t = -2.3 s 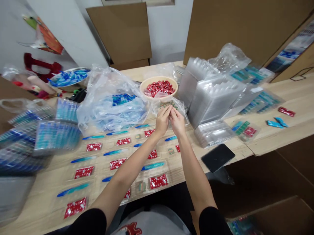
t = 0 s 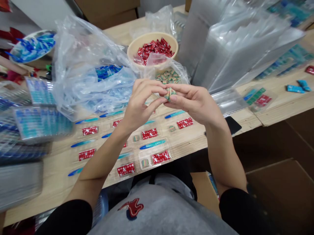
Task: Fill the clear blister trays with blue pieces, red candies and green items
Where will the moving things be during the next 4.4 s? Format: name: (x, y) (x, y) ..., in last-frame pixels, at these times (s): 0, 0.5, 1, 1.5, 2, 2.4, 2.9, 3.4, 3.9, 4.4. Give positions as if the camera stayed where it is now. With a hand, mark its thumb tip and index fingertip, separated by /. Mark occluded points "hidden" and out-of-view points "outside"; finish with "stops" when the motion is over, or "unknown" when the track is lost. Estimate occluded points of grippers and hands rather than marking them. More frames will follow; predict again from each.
stack of small green items: (169, 94) (163, 104) (163, 119) (160, 125) (161, 118) (130, 146) (123, 182) (102, 175) (105, 175) (103, 175)
left hand: (168, 99)/(166, 94) (165, 109)/(166, 96) (163, 122)/(165, 104) (163, 124)/(168, 111) (164, 124)/(168, 105) (130, 147)/(130, 144) (120, 183)/(123, 180) (101, 186)/(100, 181) (104, 184)/(106, 176) (102, 185)/(106, 177)
right hand: (168, 97)/(163, 86) (166, 102)/(159, 89) (163, 117)/(154, 97) (165, 120)/(151, 99) (165, 118)/(161, 113) (128, 150)/(132, 145) (122, 181)/(124, 180) (108, 174)/(107, 173) (110, 172)/(112, 172) (106, 174)/(108, 172)

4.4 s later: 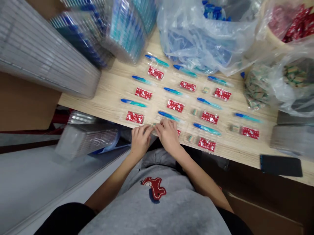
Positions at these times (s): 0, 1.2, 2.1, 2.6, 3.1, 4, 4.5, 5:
stack of small green items: (154, 127) (183, 141) (183, 141) (183, 141) hidden hidden hidden hidden
left hand: (149, 134)/(153, 129) (273, 85)/(268, 89) (271, 89)/(271, 88) outside outside outside outside outside
right hand: (156, 127)/(155, 126) (235, 150)/(240, 145) (235, 150)/(235, 144) (284, 143)/(285, 136) outside outside outside outside

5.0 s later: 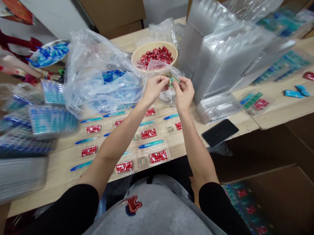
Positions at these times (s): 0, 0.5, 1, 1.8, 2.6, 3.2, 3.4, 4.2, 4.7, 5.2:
stack of small green items: (173, 81) (172, 80) (172, 81) (173, 80) (174, 80) (172, 80) (173, 81) (167, 83) (174, 91) (164, 115)
left hand: (169, 80)/(170, 81) (170, 77)/(171, 79) (168, 79)/(171, 77) (169, 77)/(169, 80) (170, 78)/(170, 79) (170, 80)/(170, 80) (169, 79)/(169, 79) (165, 78)/(164, 81) (171, 98)/(173, 74) (170, 123)/(175, 103)
right hand: (173, 80)/(175, 79) (173, 80)/(174, 79) (173, 83)/(173, 81) (173, 80)/(174, 79) (175, 82)/(176, 78) (175, 80)/(175, 79) (177, 80)/(176, 79) (166, 83)/(166, 83) (175, 89)/(171, 92) (167, 113)/(160, 114)

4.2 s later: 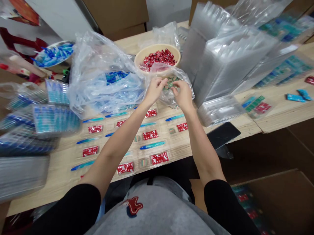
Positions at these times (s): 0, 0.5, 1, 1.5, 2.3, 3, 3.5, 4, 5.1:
stack of small green items: (169, 86) (177, 94) (168, 118) (161, 114) (171, 87) (112, 121) (110, 123) hidden (108, 125)
left hand: (167, 81)/(166, 84) (174, 101)/(176, 78) (174, 126)/(179, 106) (165, 124)/(172, 104) (159, 88)/(166, 75) (85, 161)/(91, 157) (82, 165)/(89, 159) (81, 165)/(87, 160) (89, 162)/(95, 156)
right hand: (168, 86)/(168, 86) (178, 92)/(174, 95) (172, 116)/(163, 117) (162, 114)/(158, 117) (170, 86)/(167, 87) (114, 121)/(116, 123) (110, 123)/(110, 123) unknown

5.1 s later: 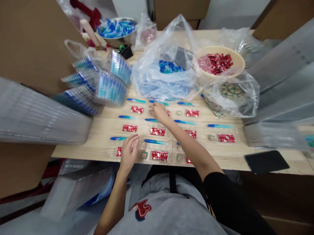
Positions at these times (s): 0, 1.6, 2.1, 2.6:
left hand: (137, 141)/(140, 137) (234, 108)/(228, 105) (229, 108)/(224, 106) unknown
right hand: (151, 110)/(150, 110) (216, 157)/(215, 151) stops

